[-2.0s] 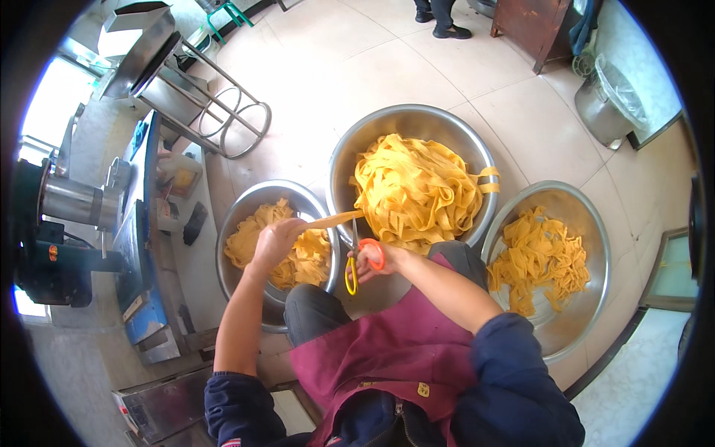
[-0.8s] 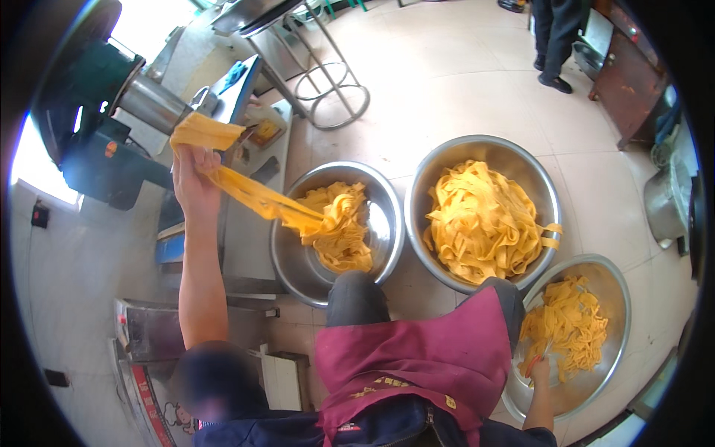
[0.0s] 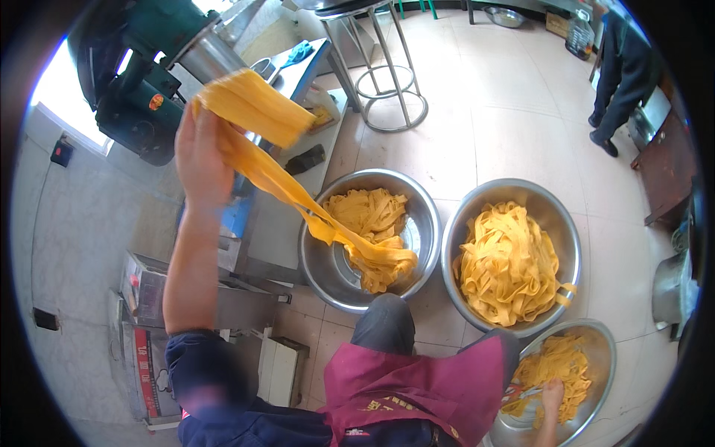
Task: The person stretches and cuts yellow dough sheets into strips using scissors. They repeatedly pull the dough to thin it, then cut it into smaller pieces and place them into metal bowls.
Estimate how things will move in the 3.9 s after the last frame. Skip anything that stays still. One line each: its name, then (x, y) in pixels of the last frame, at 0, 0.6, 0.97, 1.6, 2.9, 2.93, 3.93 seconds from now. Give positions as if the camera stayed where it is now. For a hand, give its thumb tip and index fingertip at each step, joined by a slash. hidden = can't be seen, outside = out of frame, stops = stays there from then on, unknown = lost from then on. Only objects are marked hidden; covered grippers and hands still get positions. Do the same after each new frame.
scissors with orange and yellow handles: (518, 396) outside outside hidden hidden hidden hidden
right hand: (542, 384)/(548, 380) (101, 37)/(116, 10) unknown

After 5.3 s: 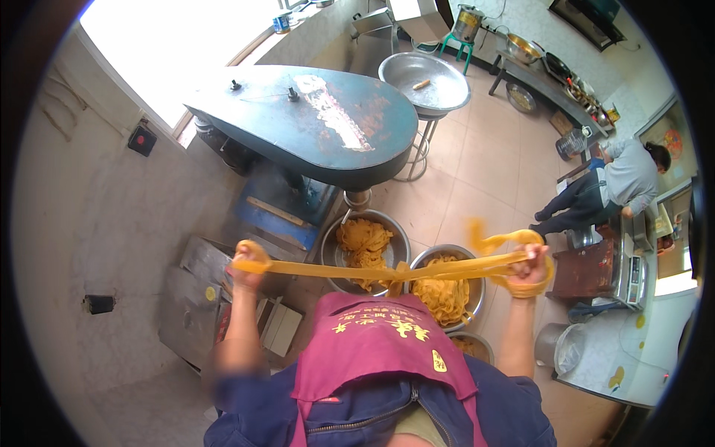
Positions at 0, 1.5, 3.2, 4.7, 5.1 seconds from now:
long yellow dough strip: (391, 274) (447, 249) (518, 227) (324, 208) (369, 231)
left hand: (252, 249)/(254, 242) (497, 216)/(507, 178) (385, 244)/(390, 249) (264, 189)/(370, 118) (381, 175)/(416, 117)
right hand: (546, 250)/(533, 249) (430, 234)/(440, 198) unknown

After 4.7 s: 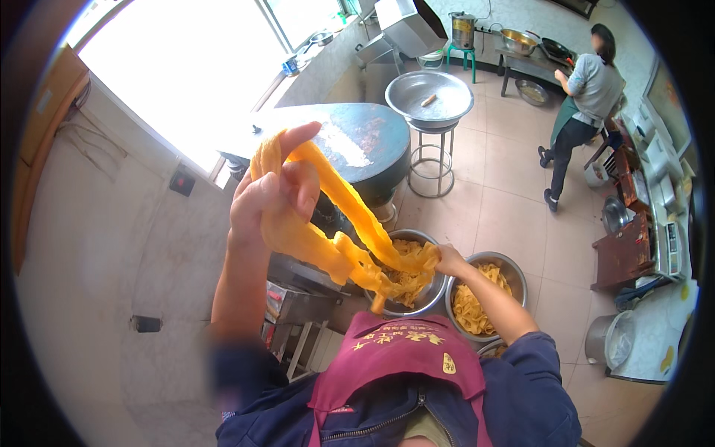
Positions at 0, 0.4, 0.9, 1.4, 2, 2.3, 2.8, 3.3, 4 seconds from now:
long yellow dough strip: (335, 218) (352, 217) (353, 226) (354, 236) (377, 248) (387, 258) (389, 249) (386, 239) (402, 260)
left hand: (255, 179)/(317, 130) (334, 166)/(369, 123) (329, 170)/(348, 134) (327, 192)/(346, 161) (344, 227)/(356, 199) (356, 249)/(360, 223) (364, 248)/(364, 223) (388, 229)/(384, 188) (368, 294)/(380, 293)
right hand: (431, 263)/(431, 250) (386, 268)/(381, 224) (388, 276)/(387, 233) (395, 270)/(389, 256) (422, 251)/(420, 247) (418, 187)/(415, 187) (410, 203)/(401, 189) (410, 267)/(405, 252) (461, 223)/(437, 228)

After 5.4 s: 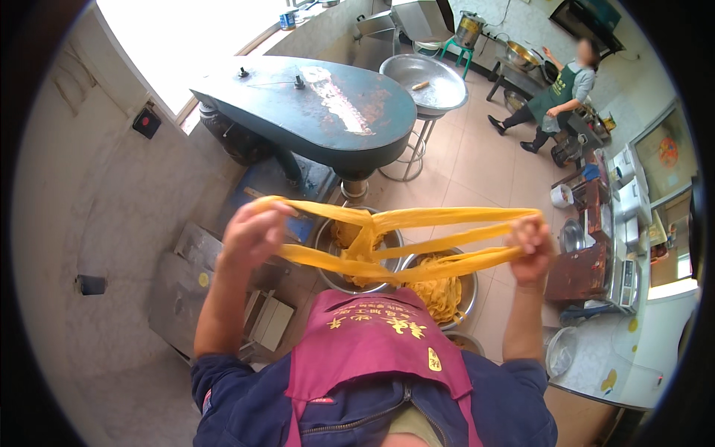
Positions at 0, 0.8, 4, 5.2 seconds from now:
long yellow dough strip: (385, 240) (411, 276) (431, 193) (371, 249)
left hand: (271, 213)/(287, 209) (155, 205)/(136, 166) (209, 168)/(206, 161) (385, 238)/(384, 241)
right hand: (547, 228)/(532, 219) (649, 247)/(652, 212) (630, 46)/outside (374, 276)/(368, 257)

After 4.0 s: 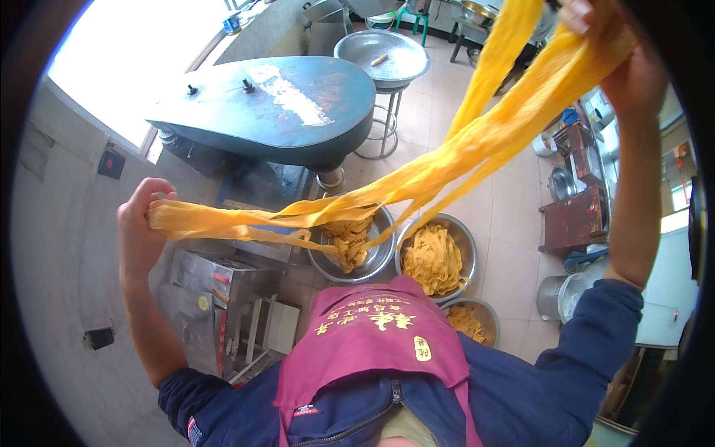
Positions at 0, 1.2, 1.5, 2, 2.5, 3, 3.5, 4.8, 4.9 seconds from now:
long yellow dough strip: (402, 184) (357, 242) (380, 214) (383, 225) (379, 223) (364, 233) (375, 248) stops
left hand: (173, 198)/(168, 192) (369, 229)/(369, 231) (383, 187)/(395, 181) (366, 253)/(362, 237) (372, 244)/(370, 233) (342, 233)/(339, 235) (241, 247)/(244, 241) (231, 243)/(231, 245) (206, 249)/(207, 249)

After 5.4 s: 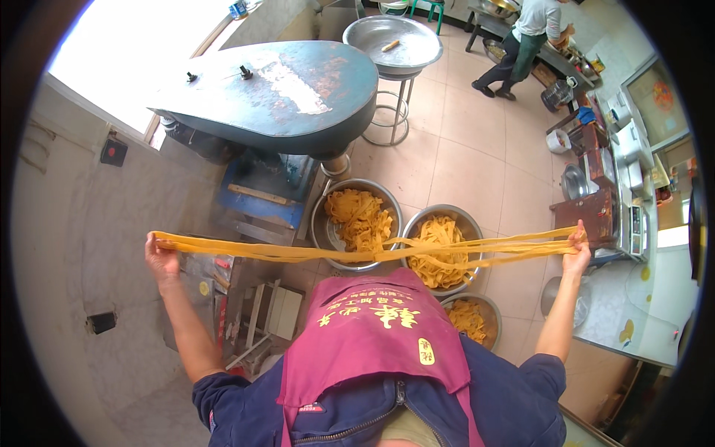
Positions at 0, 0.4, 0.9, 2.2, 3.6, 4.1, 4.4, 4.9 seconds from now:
long yellow dough strip: (369, 253) (373, 243) (416, 233) (443, 139) (369, 256) (343, 238) (349, 230) (375, 236)
left hand: (150, 235)/(152, 234) (155, 229)/(159, 213) (361, 236)/(389, 227) (330, 249)/(330, 253) (271, 218)/(280, 215) (328, 243)/(345, 183) (334, 234)/(346, 175) (334, 231)/(342, 234)
right hand: (577, 243)/(581, 224) (569, 247)/(568, 221) (434, 281)/(421, 185) unknown

